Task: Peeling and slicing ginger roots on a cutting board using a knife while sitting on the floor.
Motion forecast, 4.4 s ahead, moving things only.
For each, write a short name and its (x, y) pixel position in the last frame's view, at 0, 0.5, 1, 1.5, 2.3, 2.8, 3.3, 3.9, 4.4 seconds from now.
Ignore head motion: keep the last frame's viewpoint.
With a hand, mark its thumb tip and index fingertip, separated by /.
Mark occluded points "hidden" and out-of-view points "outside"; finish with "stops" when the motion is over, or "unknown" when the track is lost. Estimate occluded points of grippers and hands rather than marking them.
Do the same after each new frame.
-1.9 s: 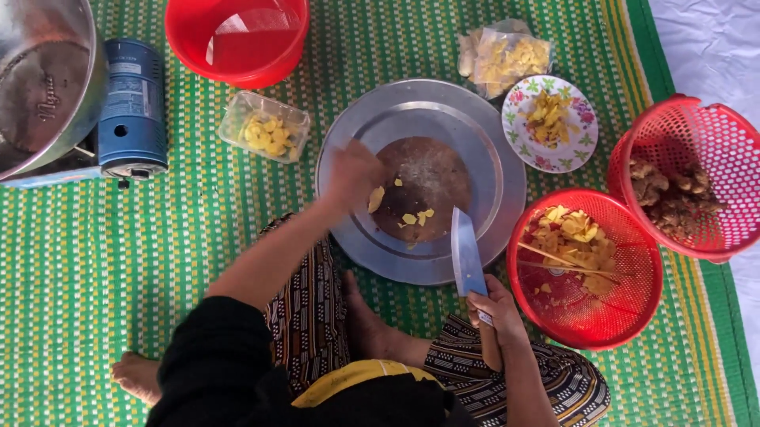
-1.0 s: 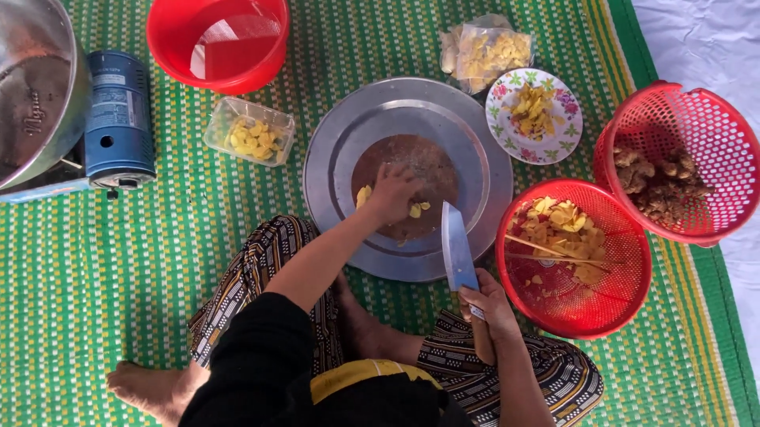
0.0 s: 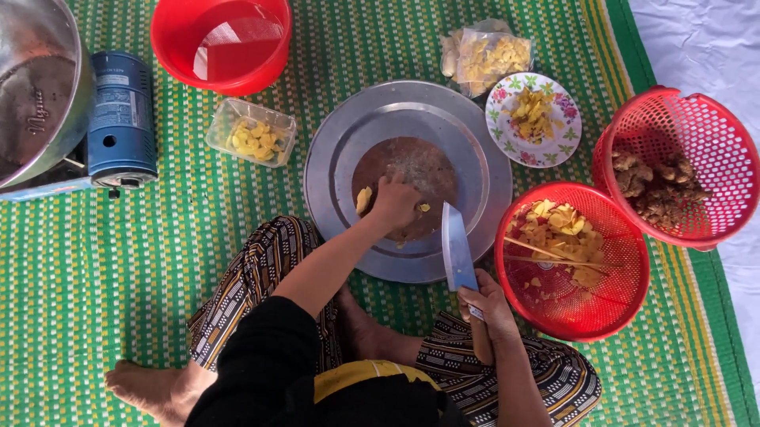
kitchen knife with wooden handle: (461, 270) (461, 267) (460, 275) (463, 273) (462, 275) (448, 258) (391, 212) (383, 213) (384, 223)
left hand: (411, 209)/(408, 208) (390, 261)/(390, 261) (399, 253)/(400, 251) (393, 247)/(390, 249) (415, 224)/(412, 227) (364, 201)/(361, 193) (367, 201)/(366, 199) (375, 206)/(370, 200) (373, 206)/(370, 201)
right hand: (462, 290)/(465, 275) (470, 280)/(468, 267) (470, 286)/(467, 276) (471, 286)/(470, 275) (469, 287)/(467, 278) (450, 270)/(450, 258) (395, 240)/(399, 228) (392, 240)/(397, 225) (395, 254)/(398, 234)

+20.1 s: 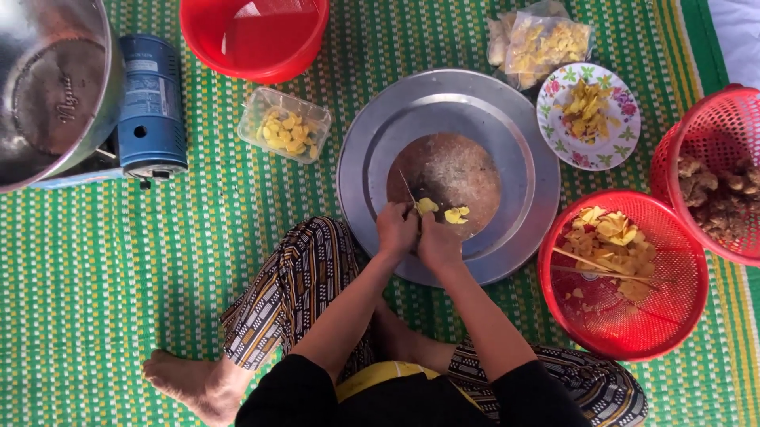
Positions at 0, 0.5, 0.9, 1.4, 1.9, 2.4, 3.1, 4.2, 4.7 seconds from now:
right hand: (430, 235)/(430, 215) (431, 236)/(432, 227) (434, 249)/(433, 242) (431, 242)/(429, 224) (433, 252)/(434, 235) (430, 235)/(431, 212) (430, 236)/(431, 210) (432, 245)/(434, 221) (432, 234)/(432, 214)

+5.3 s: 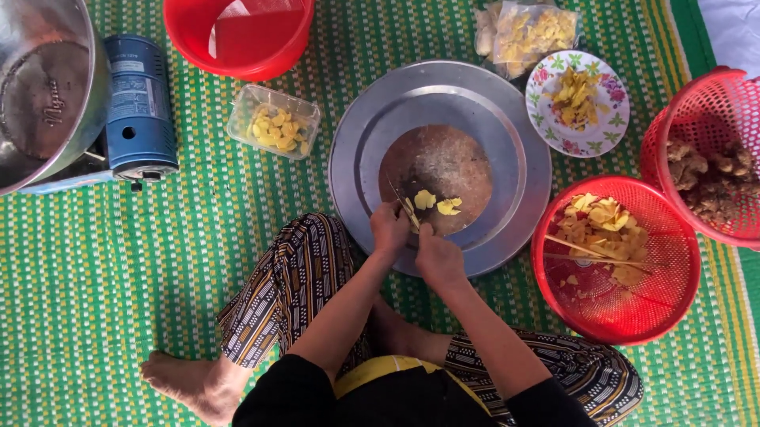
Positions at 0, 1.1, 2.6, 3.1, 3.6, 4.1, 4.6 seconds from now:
small pile of ginger slices: (449, 206) (449, 206) (449, 206) (449, 206) (449, 206) (443, 200) (445, 190)
left hand: (401, 208)/(399, 200) (405, 208)/(406, 202) (405, 202)/(401, 191) (413, 199)/(410, 199) (409, 199)/(409, 200) (390, 195)/(392, 197) (380, 207)/(379, 207)
right hand: (428, 246)/(429, 226) (422, 234)/(421, 222) (422, 228)/(434, 204) (425, 241)/(429, 209) (422, 234)/(439, 201) (460, 211)/(457, 195) (459, 184)/(458, 179)

